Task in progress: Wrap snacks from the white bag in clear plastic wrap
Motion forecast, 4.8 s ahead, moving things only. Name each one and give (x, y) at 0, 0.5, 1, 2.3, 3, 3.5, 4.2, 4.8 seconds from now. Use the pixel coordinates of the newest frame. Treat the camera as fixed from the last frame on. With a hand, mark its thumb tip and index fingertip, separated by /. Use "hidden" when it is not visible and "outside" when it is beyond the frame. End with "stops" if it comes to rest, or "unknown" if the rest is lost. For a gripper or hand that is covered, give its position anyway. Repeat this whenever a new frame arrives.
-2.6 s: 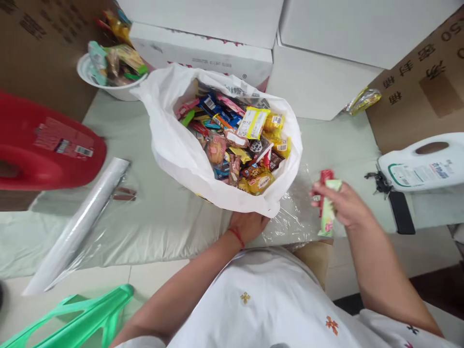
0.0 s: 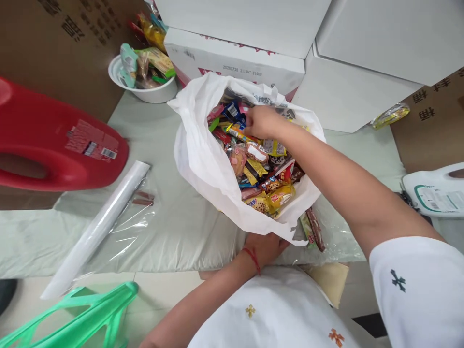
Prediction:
red and green snack stick packets: (307, 228) (307, 228) (307, 228) (298, 219) (307, 234) stops
yellow and red snack stick packet: hidden hidden hidden (308, 215) (318, 229) stops
clear plastic wrap sheet: (323, 235) (323, 235) (323, 235) (323, 235) (323, 235) (332, 246) (331, 236) (335, 229)
left hand: (289, 238)/(287, 223) (289, 236)/(288, 225) (289, 236)/(287, 221) (293, 243)/(279, 220) (258, 226)/(273, 218) (266, 237)/(268, 233) (289, 211)/(281, 210) (287, 209)/(280, 207)

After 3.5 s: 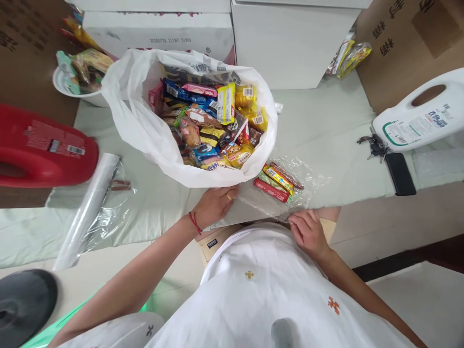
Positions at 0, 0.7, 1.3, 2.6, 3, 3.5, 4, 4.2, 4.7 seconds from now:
red and green snack stick packets: (270, 188) (270, 188) (270, 188) hidden (273, 191) (273, 192) (274, 193) (275, 193) (284, 192)
brown sausage snack stick: (286, 175) (286, 175) (286, 175) (290, 173) (290, 174) (286, 174) (285, 175) (285, 175) (297, 174)
yellow and red snack stick packet: (279, 179) (279, 179) (279, 179) hidden (273, 181) (271, 183) (272, 183) (272, 183) (300, 180)
clear plastic wrap sheet: (283, 187) (284, 182) (290, 178) (294, 176) (295, 180) (291, 180) (289, 182) (287, 182) (295, 179)
left hand: (234, 198)/(239, 196) (254, 173)/(250, 175) (255, 172)/(251, 173) (272, 179)/(271, 161) (268, 176)/(278, 174) (259, 200)/(267, 196) (250, 177)/(253, 182) (236, 189)/(239, 196) (293, 188)/(299, 175)
right hand: (293, 223)/(286, 222) (310, 191)/(307, 192) (320, 190)/(321, 193) (284, 185)/(274, 183) (284, 188)/(272, 187) (285, 194)/(274, 189) (287, 193)/(275, 190) (287, 193)/(275, 190) (294, 200)/(284, 198)

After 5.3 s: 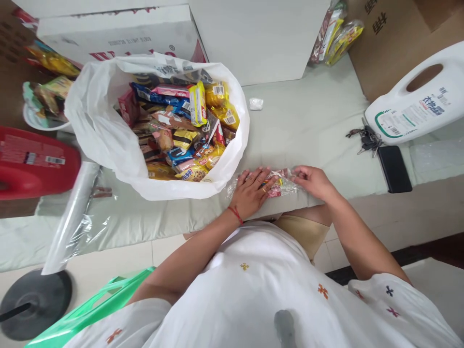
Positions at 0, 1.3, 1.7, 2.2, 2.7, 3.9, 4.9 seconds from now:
red and green snack stick packets: (274, 192) hidden hidden (253, 197) (252, 198) (262, 192) hidden
brown sausage snack stick: (278, 174) (268, 172) (267, 171) (253, 174) (256, 173) (259, 172) (250, 171)
yellow and red snack stick packet: (278, 182) hidden (268, 180) (251, 184) (248, 185) (261, 181) (252, 179)
clear plastic wrap sheet: (276, 182) (266, 178) (265, 179) (252, 185) (254, 185) (259, 182) (252, 179)
left hand: (268, 192)/(277, 178) (257, 193)/(265, 182) (259, 186)/(270, 175) (227, 191)/(222, 177) (238, 187)/(239, 190) (254, 195)/(258, 175) (258, 205)/(257, 186)
right hand: (291, 177)/(294, 172) (259, 187)/(256, 177) (262, 203)/(257, 187) (258, 187)/(255, 170) (258, 190)/(244, 175) unknown

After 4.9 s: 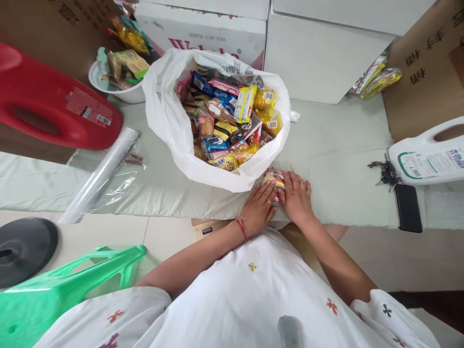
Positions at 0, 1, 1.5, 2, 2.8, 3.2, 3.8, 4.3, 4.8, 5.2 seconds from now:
red and green snack stick packets: hidden (280, 196) (280, 196) (271, 194) (279, 197) (280, 195) (277, 190) (279, 189) (282, 189) (276, 187)
left hand: (275, 208)/(279, 189) (272, 197)/(275, 198) (274, 190)/(272, 190) (259, 193)/(268, 190) (273, 188)/(275, 190) (275, 181)/(277, 186) (277, 178)/(273, 179) (275, 176)/(272, 177) (274, 194)/(278, 181) (271, 189)/(275, 173)
right hand: (280, 188)/(283, 170) (288, 188)/(283, 178) (288, 189)/(281, 181) (282, 199)/(275, 195) (284, 190)/(280, 180) (283, 189)/(278, 182) (283, 180)/(286, 183) (285, 194)/(282, 181) (282, 195)/(282, 178) (279, 192)/(279, 173)

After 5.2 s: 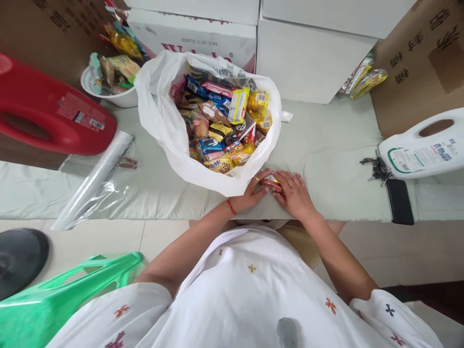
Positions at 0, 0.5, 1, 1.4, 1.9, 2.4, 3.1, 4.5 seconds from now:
red and green snack stick packets: (273, 186) (273, 192) (277, 203) (272, 202) (277, 204) (283, 205) (281, 205) hidden
brown sausage snack stick: hidden (273, 177) (280, 186) (281, 185) (286, 187) (283, 186) (283, 186) (292, 189)
yellow and red snack stick packet: (272, 180) (273, 185) (277, 194) (277, 193) (279, 194) (282, 195) (281, 195) (289, 196)
clear plastic wrap sheet: (273, 182) (273, 186) (278, 194) (279, 193) (285, 192) (282, 195) (281, 196) (289, 195)
left hand: (268, 188)/(271, 172) (258, 188)/(260, 175) (271, 194)/(272, 191) (269, 188)/(266, 190) (274, 203)/(281, 195) (273, 207)/(280, 198) (271, 196)/(276, 189) (283, 194)/(282, 197)
right hand: (275, 191)/(275, 172) (279, 196)/(278, 179) (282, 199)/(277, 198) (279, 205)/(271, 199) (277, 206)/(270, 200) (296, 200)/(288, 195) (292, 198)/(290, 194) (285, 206)/(283, 202)

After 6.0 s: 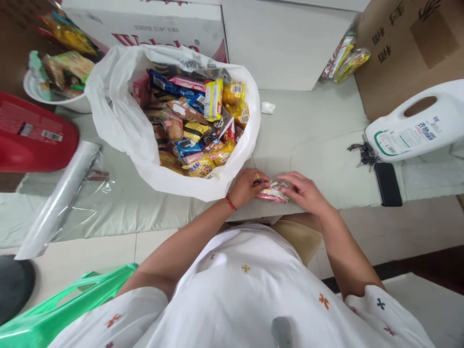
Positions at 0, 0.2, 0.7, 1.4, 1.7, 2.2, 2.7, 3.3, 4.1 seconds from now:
red and green snack stick packets: (271, 197) (270, 198) (272, 197) (271, 196) (268, 196) (264, 196) (261, 196) (262, 198) (269, 195)
brown sausage snack stick: (278, 184) (279, 184) (279, 185) hidden hidden hidden (264, 182) (268, 183) (271, 182)
yellow and red snack stick packet: (273, 191) (272, 192) (275, 192) hidden hidden hidden (260, 190) (262, 193) (269, 190)
clear plastic wrap sheet: (273, 191) (273, 192) (281, 191) (275, 190) (278, 187) (271, 190) (264, 190) (266, 191) (270, 190)
left hand: (269, 183)/(270, 183) (269, 184)/(270, 184) (268, 182)/(269, 183) (268, 184)/(270, 187) (265, 182)/(269, 185) (268, 182)/(271, 182) (242, 183)/(245, 187) (256, 181)/(258, 186) (261, 211)/(261, 182)
right hand: (287, 188)/(281, 183) (283, 193)/(277, 194) (322, 183)/(317, 184) (280, 190)/(275, 186) (262, 205)/(266, 182) (270, 201)/(273, 179) (266, 204)/(266, 179) (267, 206)/(263, 184) (284, 202)/(288, 172)

